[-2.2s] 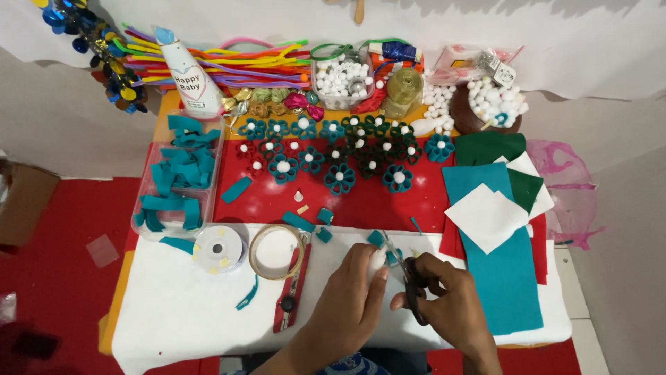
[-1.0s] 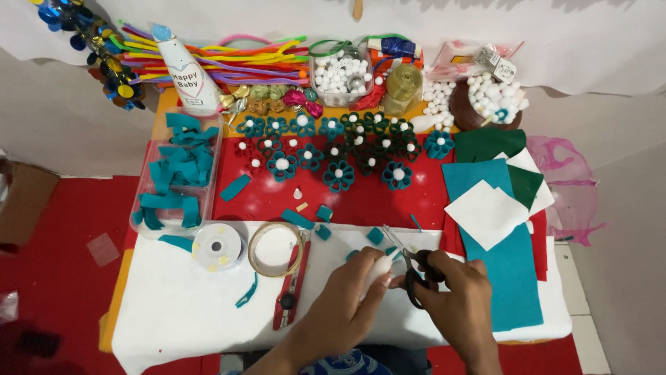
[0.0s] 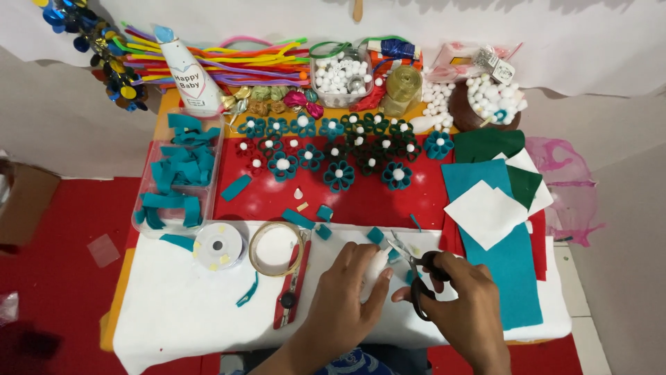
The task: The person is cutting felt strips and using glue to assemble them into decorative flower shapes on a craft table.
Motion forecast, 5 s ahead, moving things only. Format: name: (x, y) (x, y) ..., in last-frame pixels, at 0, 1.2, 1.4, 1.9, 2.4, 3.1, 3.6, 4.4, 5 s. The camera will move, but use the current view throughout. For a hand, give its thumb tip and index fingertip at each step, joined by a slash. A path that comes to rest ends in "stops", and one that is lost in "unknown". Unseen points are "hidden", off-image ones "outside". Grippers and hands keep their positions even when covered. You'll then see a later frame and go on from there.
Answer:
black-handled scissors: (418, 270) (422, 276) (420, 275) (414, 273) (416, 278) (408, 282) (403, 286) (406, 290) (416, 284)
left hand: (390, 273)/(383, 252) (383, 268)/(378, 241) (376, 265)/(372, 241) (378, 265)/(396, 257) (375, 269)/(397, 282) (379, 271)/(394, 268) (380, 275)/(392, 271) (372, 268)/(381, 281) (381, 278)/(394, 288)
right hand: (397, 290)/(423, 273) (401, 297)/(429, 282) (405, 293)/(430, 295) (387, 297)/(421, 274) (394, 297)/(421, 276) (379, 309)/(417, 290) (396, 300)/(408, 289) (387, 301)/(406, 300) (392, 303)/(429, 301)

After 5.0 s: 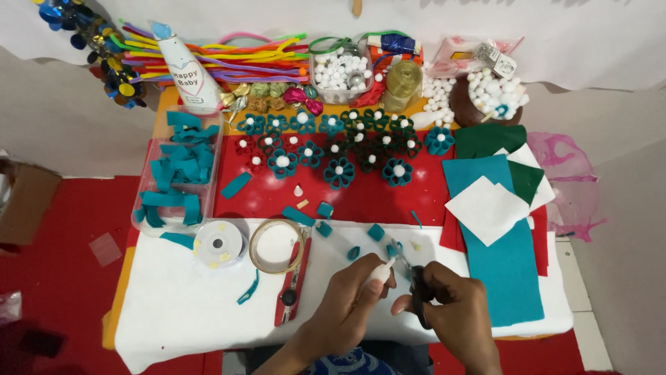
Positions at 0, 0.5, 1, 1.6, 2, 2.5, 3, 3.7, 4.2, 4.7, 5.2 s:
black-handled scissors: (415, 281) (413, 294) (419, 301) (454, 225) (453, 211) stops
small white glue bottle: (380, 275) (374, 279) (378, 287) (369, 313) (372, 276) (386, 272) (408, 254) (420, 263) stops
teal felt petal loop: hidden hidden hidden hidden (350, 282) (350, 282) (350, 282) (371, 268) (372, 262) stops
left hand: (379, 276)/(392, 285) (375, 280)/(390, 290) (378, 284)/(393, 301) (368, 314)/(396, 323) (385, 283)/(389, 263) (386, 275)/(389, 253) (358, 294)/(352, 271) (367, 276)/(365, 265) (371, 271)/(368, 264) stops
right hand: (391, 300)/(429, 298) (386, 320)/(423, 294) (390, 324)/(429, 316) (445, 248)/(473, 224) (448, 225)/(470, 207) (420, 248)/(422, 229) (410, 260)/(406, 242) (418, 269)/(421, 254) (421, 264)/(427, 249) stops

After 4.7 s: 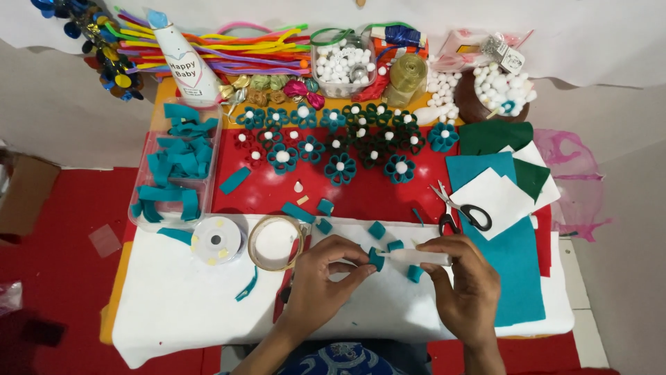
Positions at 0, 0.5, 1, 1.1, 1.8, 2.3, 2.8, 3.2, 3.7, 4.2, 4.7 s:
small white glue bottle: (420, 257) (422, 259) (422, 259) (423, 259) (428, 260) (426, 260) (425, 261) (424, 260) (448, 244) (428, 231) (422, 211)
teal felt petal loop: (376, 259) (377, 259) (376, 259) (376, 258) (379, 260) (379, 261) (379, 261) (380, 261) (376, 261) (353, 273) (352, 275)
left hand: (375, 267)/(372, 259) (376, 266)/(373, 258) (375, 265)/(372, 257) (374, 265)/(372, 259) (377, 266)/(376, 260) (376, 269)/(375, 262) (378, 268)/(375, 262) (377, 268)/(375, 262) (373, 269)/(373, 261) (346, 284)/(349, 274) (342, 277)/(337, 270)
right hand: (421, 262)/(425, 248) (423, 262)/(428, 249) (422, 262)/(426, 251) (423, 263)/(428, 251) (433, 264)/(437, 251) (429, 262)/(434, 252) (424, 263)/(432, 253) (426, 263)/(433, 253) (453, 247)/(450, 234) (426, 248)/(421, 235) (455, 228)/(431, 230)

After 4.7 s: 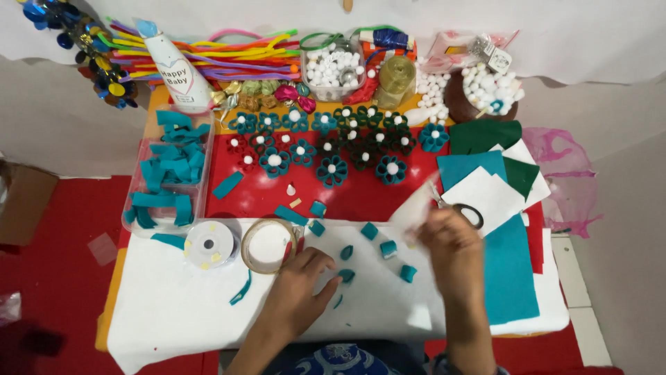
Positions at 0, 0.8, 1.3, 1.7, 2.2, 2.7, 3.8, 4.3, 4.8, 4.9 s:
small white glue bottle: (413, 210) (450, 138) (472, 146) (486, 148) (422, 195) (395, 206) (407, 218) (380, 228) stops
left hand: (338, 278)/(332, 271) (340, 271)/(337, 262) (343, 272)/(338, 264) (339, 270)/(336, 264) (339, 271)/(336, 264) (338, 271)/(335, 265) (351, 252)/(350, 243) (375, 233)/(375, 217) (372, 234)/(371, 220) (371, 234)/(371, 221)
right hand: (446, 226)/(423, 228) (478, 143)/(473, 120) (502, 131)/(484, 127) (497, 155)/(496, 137) (418, 207)/(413, 195) (391, 214)/(393, 205) (416, 220)/(413, 211) (382, 231)/(377, 220) stops

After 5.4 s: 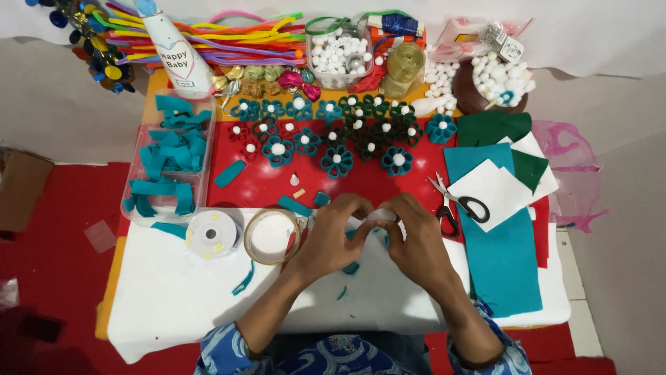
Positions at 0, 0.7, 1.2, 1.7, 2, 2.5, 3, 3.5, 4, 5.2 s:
small white glue bottle: (381, 218) (379, 217) (387, 219) (384, 231) (384, 233) (379, 235) (383, 226) (380, 213) (377, 212) (379, 221)
left hand: (374, 223)/(377, 213) (373, 221)/(375, 215) (362, 232)/(363, 206) (359, 244)/(356, 229) (358, 244)/(355, 230) (357, 244)/(354, 231) (379, 236)/(382, 214) (373, 224)/(373, 205) (375, 220)/(374, 207) (373, 224)/(376, 213)
right hand: (380, 217)/(375, 211) (381, 216)/(376, 214) (387, 220)/(385, 212) (389, 232)/(385, 225) (390, 234)/(386, 227) (384, 235)/(382, 227) (386, 230)/(383, 210) (389, 223)/(387, 204) (385, 219)/(383, 208) (379, 226)/(380, 218)

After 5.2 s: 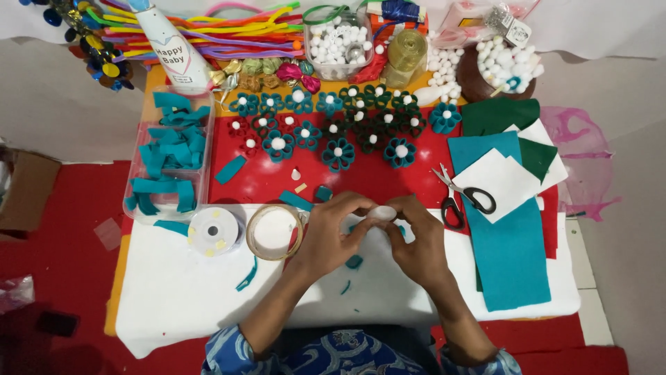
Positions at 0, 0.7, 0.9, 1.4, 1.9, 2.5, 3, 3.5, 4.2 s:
small white glue bottle: (382, 215) (382, 218) (384, 218) (382, 219) (385, 221) (383, 225) (394, 213) (476, 111) (433, 88)
left hand: (376, 218)/(379, 206) (375, 221)/(379, 211) (377, 221)/(382, 211) (375, 220)/(382, 212) (378, 223)/(384, 211) (358, 239)/(353, 224) (359, 238)/(353, 227) (355, 243)/(353, 228) (345, 231)/(350, 224)
right hand: (382, 219)/(383, 211) (383, 220)/(382, 215) (384, 221)/(383, 216) (384, 220)/(382, 217) (386, 221)/(384, 216) (384, 226)/(383, 218) (399, 220)/(411, 204) (477, 121)/(486, 117) (454, 75)/(463, 86)

